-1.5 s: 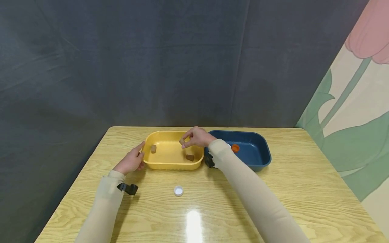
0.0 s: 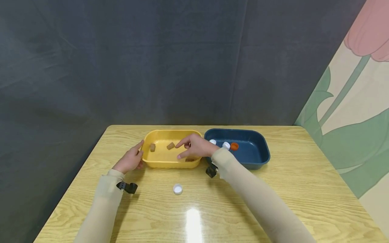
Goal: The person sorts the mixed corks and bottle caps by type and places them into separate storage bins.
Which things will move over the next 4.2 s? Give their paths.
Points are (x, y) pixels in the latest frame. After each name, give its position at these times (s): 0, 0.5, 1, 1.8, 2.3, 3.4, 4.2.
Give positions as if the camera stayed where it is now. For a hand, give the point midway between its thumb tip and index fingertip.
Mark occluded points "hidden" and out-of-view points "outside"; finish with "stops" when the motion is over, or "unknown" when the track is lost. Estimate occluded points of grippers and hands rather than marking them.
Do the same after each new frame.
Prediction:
white bottle cap: (177, 189) (177, 189) (177, 189) (177, 190) (178, 190) (197, 165) (220, 140)
right hand: (181, 154) (180, 179) (181, 190) (180, 193) (181, 195) (200, 169) (222, 143)

